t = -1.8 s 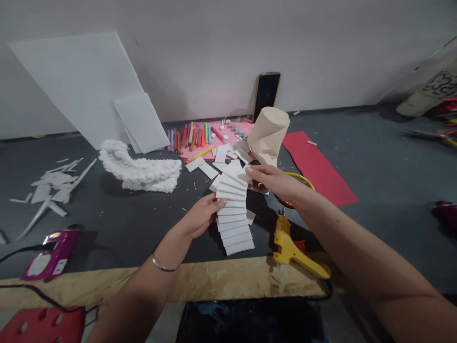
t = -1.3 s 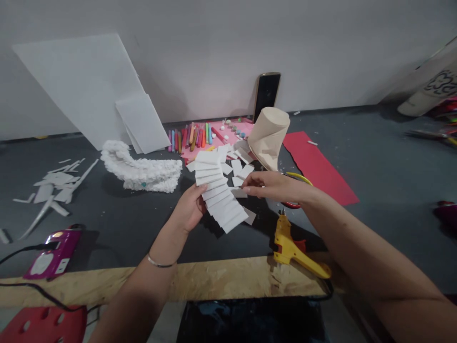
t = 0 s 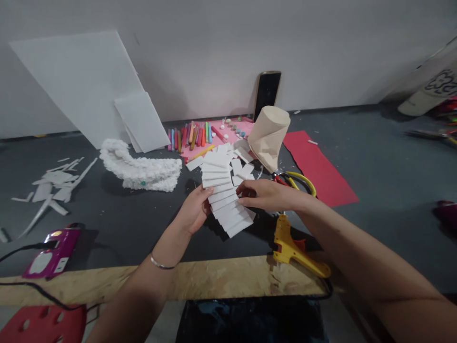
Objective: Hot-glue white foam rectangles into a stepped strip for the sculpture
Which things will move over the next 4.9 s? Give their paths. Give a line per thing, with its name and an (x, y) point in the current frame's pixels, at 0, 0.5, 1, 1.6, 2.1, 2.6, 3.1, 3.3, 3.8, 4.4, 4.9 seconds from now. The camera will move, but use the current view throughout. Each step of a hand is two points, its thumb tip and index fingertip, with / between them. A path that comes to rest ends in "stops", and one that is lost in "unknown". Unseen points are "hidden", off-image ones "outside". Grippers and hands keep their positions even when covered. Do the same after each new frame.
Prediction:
stepped white foam strip: (223, 196) (226, 198) (229, 201) (231, 203) (231, 204) (234, 210) (224, 221) (224, 229) (222, 228) (223, 230) (224, 236)
yellow hot glue gun: (288, 246) (288, 246) (288, 246) (288, 246) (288, 246) (288, 246) (288, 246) (288, 246) (288, 246) (314, 225) (274, 202)
left hand: (218, 187)/(221, 180) (221, 189)/(224, 183) (225, 191)/(228, 184) (227, 194)/(230, 188) (230, 195)/(232, 189) (230, 197)/(234, 193) (222, 189)/(230, 192) (224, 190)/(227, 195) (224, 191)/(222, 193) (227, 198)/(228, 196) (229, 201)/(231, 198)
right hand: (237, 200)/(237, 196) (236, 196)/(237, 193) (237, 192)/(239, 190) (238, 186)/(244, 189) (239, 182)/(246, 189) (242, 173)/(251, 186) (236, 188)/(247, 197) (232, 195)/(245, 203) (296, 248)/(294, 229) (300, 237)/(293, 230) (259, 210)/(264, 223)

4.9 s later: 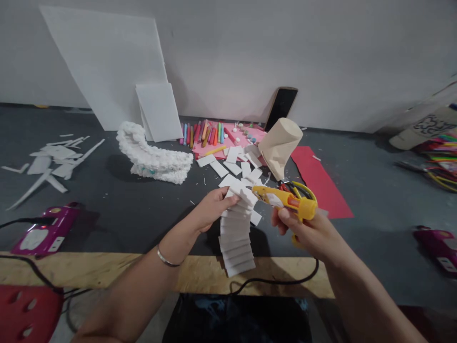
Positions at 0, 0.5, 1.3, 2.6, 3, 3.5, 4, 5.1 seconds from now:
stepped white foam strip: (236, 231) (236, 231) (236, 230) (235, 226) (235, 224) (236, 226) (235, 224) (226, 213)
yellow hot glue gun: (291, 203) (285, 202) (283, 200) (295, 207) (301, 210) (292, 212) (298, 212) (284, 235)
left hand: (245, 197)/(244, 196) (246, 197)/(244, 197) (246, 197)/(245, 197) (243, 196)/(243, 194) (242, 195)/(241, 192) (243, 196)/(243, 194) (242, 194)/(242, 191) (228, 183)/(227, 182)
right hand: (275, 208)/(275, 223) (269, 206)/(273, 222) (266, 204)/(272, 219) (277, 212)/(289, 232) (282, 214)/(291, 233) (274, 216)/(272, 227) (279, 217)/(280, 230) (291, 246)/(292, 226)

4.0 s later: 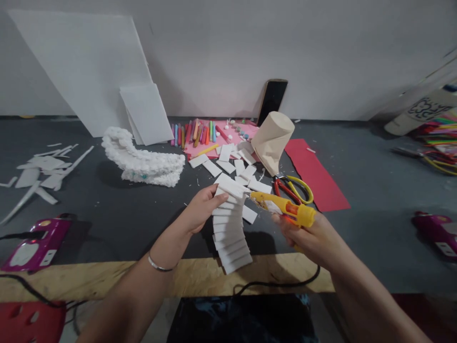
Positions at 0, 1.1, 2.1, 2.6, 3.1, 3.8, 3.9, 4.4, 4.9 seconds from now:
stepped white foam strip: (228, 226) (219, 214) (218, 216) (221, 220) stops
yellow hot glue gun: (289, 210) (280, 232) stops
white foam rectangle: hidden (240, 192) (238, 186) (272, 155) (279, 158) (289, 163) (291, 166) (288, 153) (278, 147)
left hand: (233, 195)/(234, 191) (219, 184)/(219, 183) (220, 184)/(219, 182) (222, 188)/(222, 186) stops
right hand: (272, 216)/(274, 229) (288, 242)/(289, 222) (249, 186)/(252, 188) (280, 167)/(275, 163) unknown

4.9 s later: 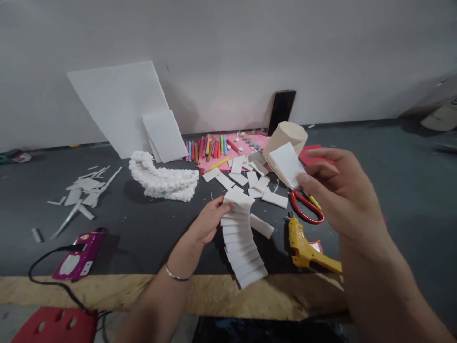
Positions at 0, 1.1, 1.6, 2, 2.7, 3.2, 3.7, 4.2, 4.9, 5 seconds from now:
white foam rectangle: (288, 166) (268, 173) (255, 188) (251, 192) (278, 171) (266, 176) (263, 179) (249, 193) stops
right hand: (297, 176)/(302, 161) (281, 187)/(275, 181) (265, 194)/(264, 191) (263, 192)/(263, 190) (281, 179)/(288, 182) (284, 179)/(274, 173) (269, 185)/(271, 184) (258, 194)/(269, 202) stops

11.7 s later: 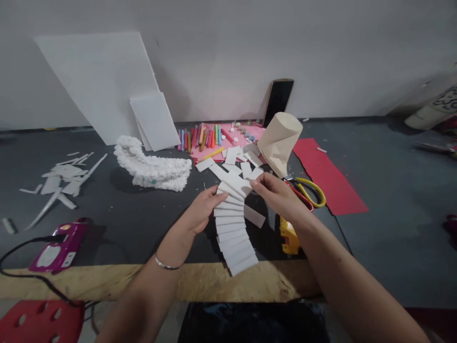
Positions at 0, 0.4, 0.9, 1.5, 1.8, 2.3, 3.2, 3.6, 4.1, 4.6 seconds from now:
stepped white foam strip: (230, 225) (223, 215) (219, 210) (221, 214) (221, 215) (222, 218) (222, 216) (222, 216) (220, 217) (223, 220)
yellow hot glue gun: (288, 237) (288, 237) (288, 237) (288, 237) (288, 237) (288, 237) (291, 234) (293, 233) (318, 207) (328, 200)
white foam rectangle: (238, 184) (224, 176) (218, 173) (221, 177) (222, 178) (225, 178) (224, 177) (223, 179) (216, 182) (214, 182)
white foam rectangle: (254, 216) (254, 216) (251, 215) (251, 209) (253, 204) (269, 190) (251, 194) stops
left hand: (232, 193)/(235, 191) (213, 176)/(224, 184) (210, 178)/(217, 182) (218, 183)/(219, 184) (218, 182)/(220, 184) (221, 184)/(223, 186) (222, 184)/(220, 185) (222, 185)/(220, 187) (209, 187)/(206, 184) (244, 193)/(256, 189)
right hand: (251, 181)/(259, 190) (257, 197)/(264, 203) (254, 216)/(256, 210) (256, 214)/(255, 206) (256, 210)/(257, 201) (278, 192)/(275, 187) (303, 246)/(296, 230) (303, 241)/(298, 228) (317, 214)/(301, 206) (321, 204)/(306, 200)

